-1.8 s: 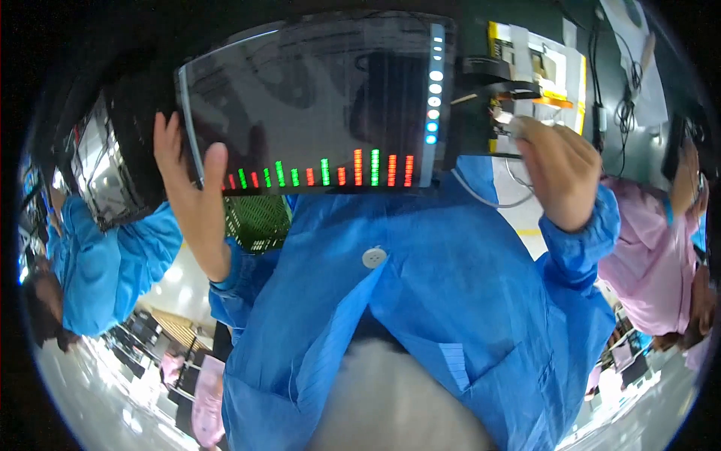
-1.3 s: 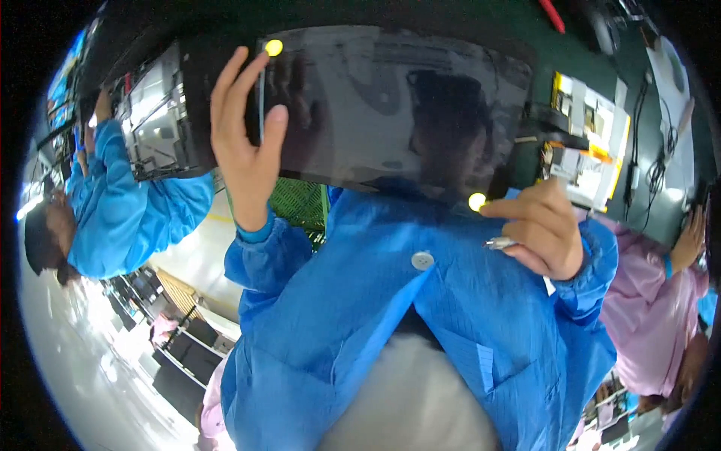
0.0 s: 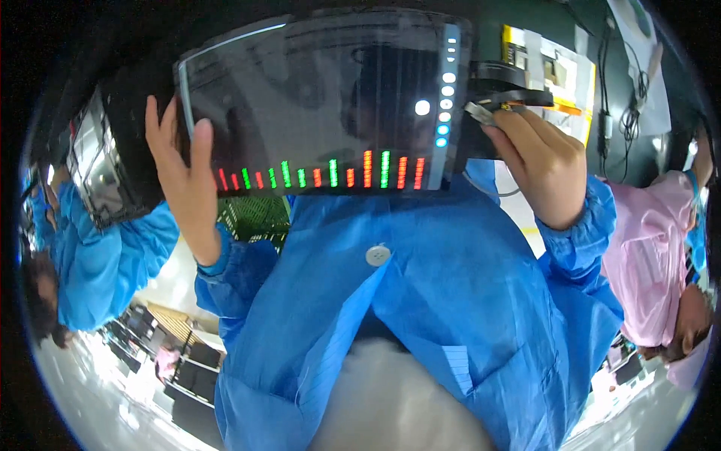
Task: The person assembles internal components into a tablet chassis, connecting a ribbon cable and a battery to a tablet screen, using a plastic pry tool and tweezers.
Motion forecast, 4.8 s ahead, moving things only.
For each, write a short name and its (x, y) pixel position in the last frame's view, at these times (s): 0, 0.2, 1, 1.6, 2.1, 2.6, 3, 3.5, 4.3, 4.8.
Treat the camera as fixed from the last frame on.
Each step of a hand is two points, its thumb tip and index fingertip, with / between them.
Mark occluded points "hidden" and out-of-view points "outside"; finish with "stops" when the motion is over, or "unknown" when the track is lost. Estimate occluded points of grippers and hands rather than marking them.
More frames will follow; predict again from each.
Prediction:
grey USB cable with plug: (480, 114) (469, 118) (455, 126) (436, 121) (428, 138) (417, 148) (420, 159) (449, 131) stops
left hand: (208, 118)/(159, 97) (211, 113)/(166, 81) (218, 122)/(164, 70) (434, 139)/(438, 10) (432, 142)/(440, 18) (432, 152)/(451, 19) (456, 148)/outside (197, 107)/(152, 74) (240, 106)/(167, 56) (444, 142)/(444, 25)
right hand: (491, 132)/(504, 124) (490, 132)/(508, 128) (498, 138)/(497, 129) (489, 150)/(488, 139) (489, 156)/(485, 140) (486, 157)/(485, 137) (494, 165)/(494, 148) (487, 156)/(504, 148) (489, 158)/(485, 138) (481, 158)/(491, 150)

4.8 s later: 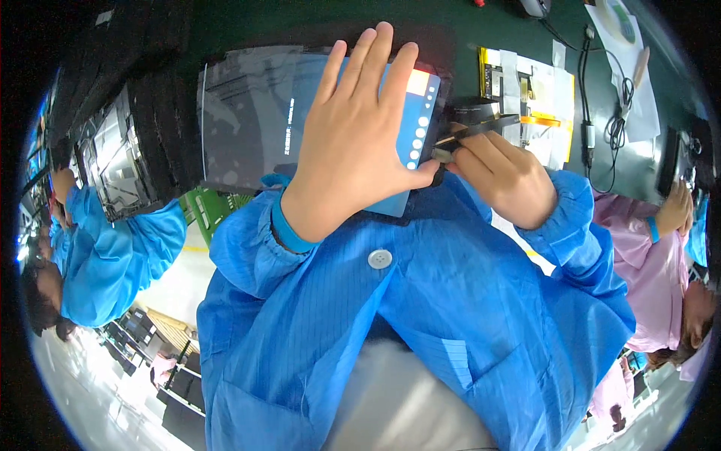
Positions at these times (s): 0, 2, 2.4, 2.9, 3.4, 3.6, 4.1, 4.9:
grey USB cable with plug: (443, 156) (509, 200) stops
silver plug of black USB adapter cable: (589, 33) (589, 33) (604, 58) (623, 99) (464, 133) (459, 132) (457, 125) (466, 121)
left hand: (425, 158)/(418, 52) (385, 214)/(392, 186) (263, 207)/(260, 183) (298, 207)/(296, 180) (196, 161)/(179, 117) (206, 132)/(181, 100) (214, 134)/(176, 102) (272, 181)/(271, 141)
right hand: (461, 172)/(469, 164) (587, 148)/(583, 150) (599, 42)/(610, 47) (615, 109)/(597, 108) (474, 150)/(490, 146) (472, 150)/(486, 143) (478, 143)/(477, 134) (477, 136)/(489, 129)

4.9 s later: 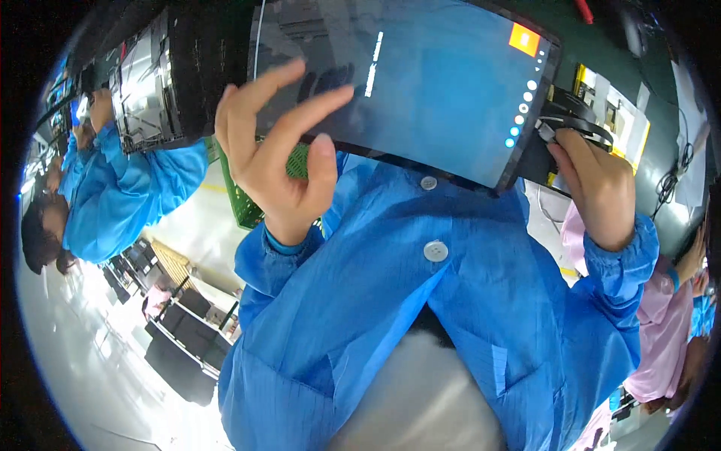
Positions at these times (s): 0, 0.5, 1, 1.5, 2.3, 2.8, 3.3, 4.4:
silver plug of black USB adapter cable: (546, 132) (545, 134) (533, 142) (536, 145) (536, 145) (536, 145) (524, 144) (548, 193)
black computer mouse: (625, 32) (625, 32) (625, 32) (625, 32) (614, 7) (624, 22) hidden hidden
left hand: (333, 141)/(340, 95) (370, 184)/(385, 145) (267, 79)/(241, 29) (250, 87)/(211, 45) (205, 114)/(156, 74) (279, 86)/(184, 14) (533, 142)/(540, 5) (448, 115)/outside
right hand: (551, 150)/(564, 147) (554, 151)/(563, 141) (550, 164)/(554, 156) (571, 174)/(585, 166) unknown

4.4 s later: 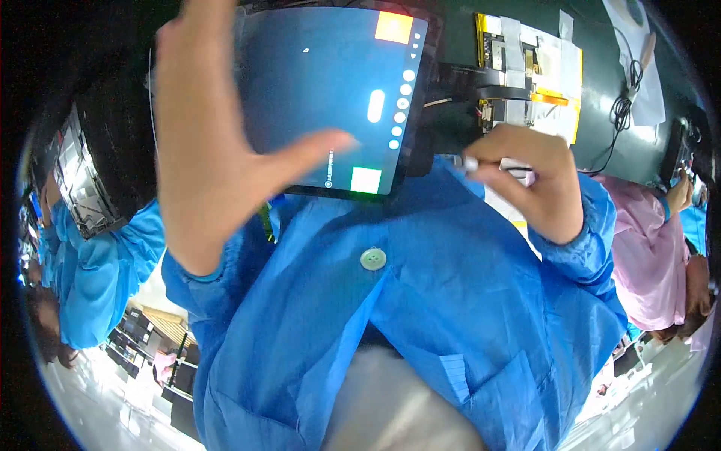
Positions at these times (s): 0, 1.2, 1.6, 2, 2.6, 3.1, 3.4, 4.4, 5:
silver plug of black USB adapter cable: (467, 163) (437, 123) (437, 123) (437, 123) (437, 123) (429, 119) (428, 125) (583, 3) (583, 3)
left hand: (326, 121)/outside (149, 181)/(102, 129) (164, 216)/(109, 170) (244, 220)/(195, 150) (355, 230)/(363, 203) (424, 127)/outside (411, 118)/outside (396, 196)/(450, 138) (507, 101)/(539, 78)

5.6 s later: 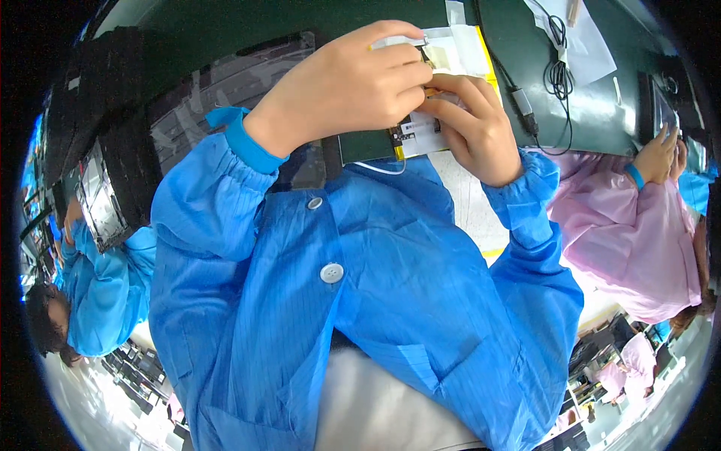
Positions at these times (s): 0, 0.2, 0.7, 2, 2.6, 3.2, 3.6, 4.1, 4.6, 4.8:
tablet with touchscreen and open back: (242, 113) (242, 113) (242, 113) (181, 148) (250, 95) (249, 116) (221, 117) (242, 121) (244, 122) (220, 115)
red pen: outside outside outside outside outside outside (366, 145) (360, 187) (372, 167) (343, 173)
left hand: (399, 90)/(399, 89) (391, 94)/(396, 88) (392, 83)/(401, 76) (145, 205)/(129, 179) (256, 27)/(286, 17) (233, 44)/(234, 17) (185, 153)/(137, 111) (233, 190)/(157, 131) (232, 188)/(156, 133) (231, 182)/(155, 132)
right hand: (445, 123)/(423, 104) (442, 126)/(420, 105) (429, 119)/(413, 97) (384, 93)/(326, 28) (289, 33)/(188, 3) outside (348, 86)/(353, 96) (322, 137)/(341, 146) (407, 91)/(382, 95) (366, 96)/(358, 109)

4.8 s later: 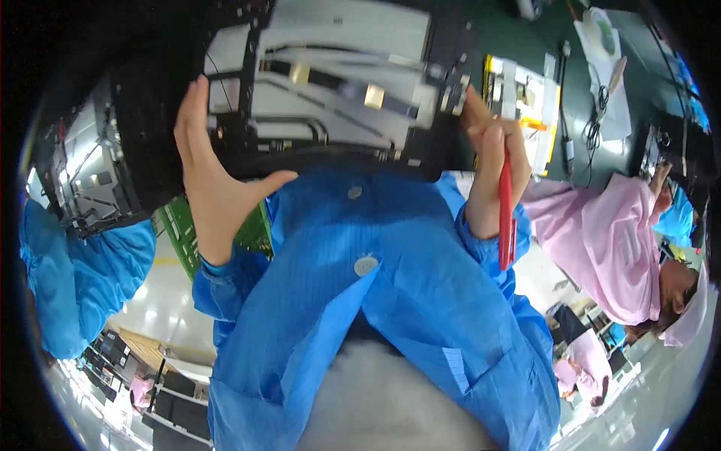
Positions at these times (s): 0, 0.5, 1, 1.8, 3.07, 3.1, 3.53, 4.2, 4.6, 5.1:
tablet with touchscreen and open back: (336, 85) outside hidden hidden hidden hidden hidden hidden hidden hidden
red pen: (506, 203) (650, 53) (598, 9) outside stops
left hand: (298, 164)/(212, 78) (301, 72)/(204, 9) unknown
right hand: (495, 125)/(476, 129) (606, 2)/outside outside outside unknown

